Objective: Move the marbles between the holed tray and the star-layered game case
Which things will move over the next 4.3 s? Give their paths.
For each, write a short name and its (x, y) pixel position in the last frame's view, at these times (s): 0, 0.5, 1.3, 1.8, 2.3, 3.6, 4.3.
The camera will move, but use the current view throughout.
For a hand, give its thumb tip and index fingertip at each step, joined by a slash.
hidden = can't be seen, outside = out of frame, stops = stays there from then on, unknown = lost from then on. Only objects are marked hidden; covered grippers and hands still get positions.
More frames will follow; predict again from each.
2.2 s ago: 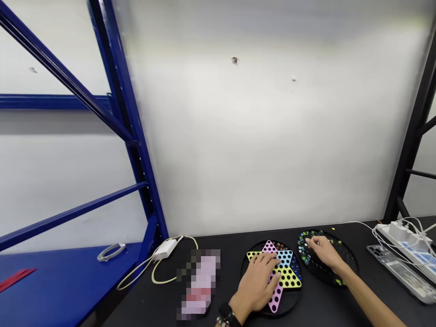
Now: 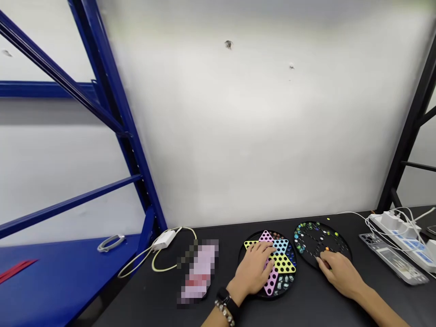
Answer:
handful of yellow-green marbles: hidden (347, 239) hidden hidden (319, 238) hidden hidden
right hand: (319, 259)/(329, 272) (345, 221)/(344, 231) (329, 228)/(333, 236) (324, 218)/(327, 225) (312, 236)/(320, 240) (303, 223)/(305, 227) (298, 229)/(300, 232)

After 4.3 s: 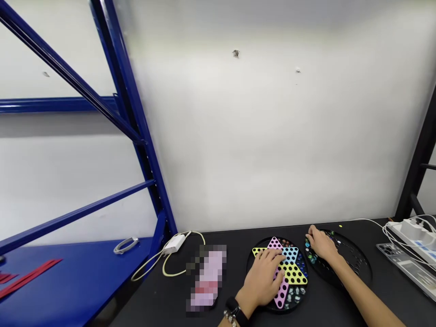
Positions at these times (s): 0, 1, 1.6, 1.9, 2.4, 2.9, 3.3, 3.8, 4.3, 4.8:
handful of yellow-green marbles: hidden (303, 249) (288, 267) (279, 277) (263, 296) stops
left hand: (283, 271)/(288, 260) (264, 250)/(268, 247) (250, 242)/(256, 242) (252, 241)/(258, 242) (255, 244)/(261, 243) (258, 245)/(261, 244) (259, 245)/(262, 245) (259, 245)/(261, 246) (260, 246)/(263, 248) (261, 246)/(264, 250)
right hand: (308, 235)/(310, 238) (294, 229)/(296, 242) (253, 286)/(252, 282) (253, 297)/(249, 287) (283, 266)/(280, 264) (312, 259)/(314, 262) (315, 263)/(315, 264) unknown

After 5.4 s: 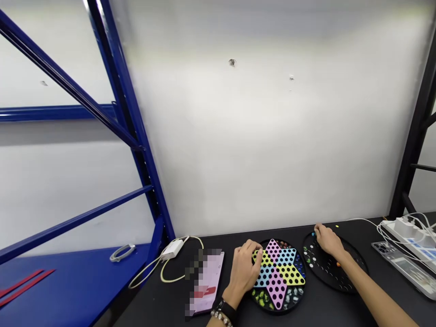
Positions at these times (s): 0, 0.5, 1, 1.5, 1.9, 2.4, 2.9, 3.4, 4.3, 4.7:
round game case with colorful star board: (276, 274) (276, 274) (276, 274) (276, 274) (278, 286) (283, 281) (283, 281) (283, 281) (281, 286) (279, 283)
handful of light blue marbles: hidden hidden hidden (342, 256) hidden hidden hidden hidden (281, 296) (281, 296)
left hand: (260, 248)/(263, 253) (261, 250)/(264, 256) (261, 249)/(264, 256) (253, 250)/(260, 252) (248, 250)/(255, 256) (244, 247)/(252, 248) (242, 243)/(249, 245) (242, 243)/(249, 246) (265, 271)/(262, 264) (262, 272)/(255, 266)
right hand: (316, 229)/(315, 233) (316, 230)/(318, 238) (349, 261)/(356, 270) (337, 249)/(343, 263) (272, 255)/(278, 268) (251, 278)/(247, 272) (242, 284)/(237, 274) (237, 292)/(235, 274) (325, 239)/(326, 232) (315, 237)/(319, 233)

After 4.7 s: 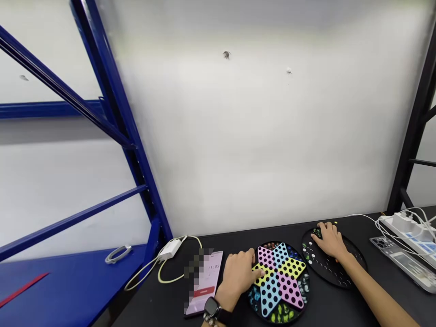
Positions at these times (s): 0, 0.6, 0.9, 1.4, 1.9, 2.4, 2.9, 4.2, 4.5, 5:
round game case with colorful star board: (278, 281) (276, 269) stops
left hand: (261, 270)/(253, 265) (266, 261)/(261, 272) (260, 252)/(256, 265) (258, 250)/(255, 262) (258, 249)/(255, 261) (261, 251)/(260, 264) outside/(324, 326) (244, 247)/(246, 263) (233, 248)/(239, 259) (254, 272)/(253, 278)
right hand: (314, 233)/(318, 229) (309, 230)/(310, 231) (307, 232)/(309, 234) (311, 222)/(315, 230) (299, 238)/(304, 243) (305, 244)/(312, 252) (309, 248)/(309, 253) (255, 254)/(259, 264) (250, 279)/(243, 271) (309, 254)/(305, 252)

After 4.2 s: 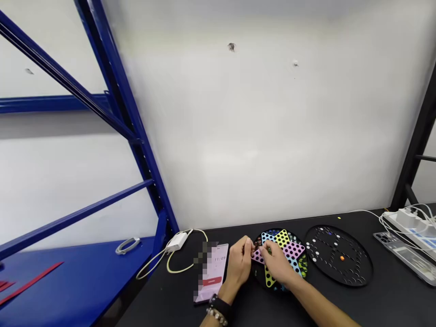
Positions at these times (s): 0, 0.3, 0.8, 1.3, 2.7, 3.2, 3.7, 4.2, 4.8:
round black holed tray with printed back: (339, 255) (339, 255) (339, 255) (339, 255) (329, 240) (280, 257) (281, 259) (283, 264) (283, 266)
left hand: (249, 240)/(251, 255) (239, 240)/(244, 252) (259, 264)/(258, 269) (254, 248)/(254, 262) (255, 247)/(257, 260) (259, 249)/(255, 242) (263, 256)/(257, 239) (279, 303)/(266, 242) (276, 275)/(269, 245)
right hand: (260, 247)/(264, 256) (255, 271)/(248, 263) (313, 248)/(309, 246) (327, 252)/(322, 255) (343, 234)/(340, 232) (293, 227)/(290, 228) (285, 244)/(283, 230) (297, 285)/(286, 234) (291, 263)/(288, 238)

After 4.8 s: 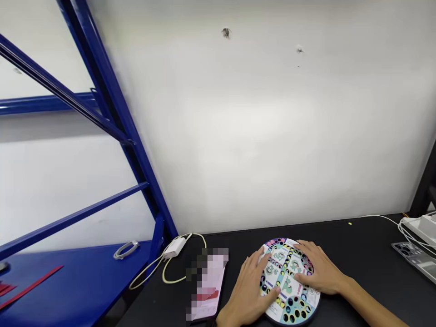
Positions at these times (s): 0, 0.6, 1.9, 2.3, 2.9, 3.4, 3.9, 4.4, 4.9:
round black holed tray with printed back: (287, 281) (287, 280) (325, 223) (342, 246) stops
left hand: (279, 290)/(271, 254) (268, 272)/(268, 250) unknown
right hand: (296, 277)/(293, 245) (298, 270)/(293, 246) (326, 234)/(319, 228) (314, 244)/(308, 243) (296, 255)/(294, 245) (292, 245)/(294, 245) (295, 243)/(300, 255) (297, 242)/(305, 257) (313, 231)/(317, 246)

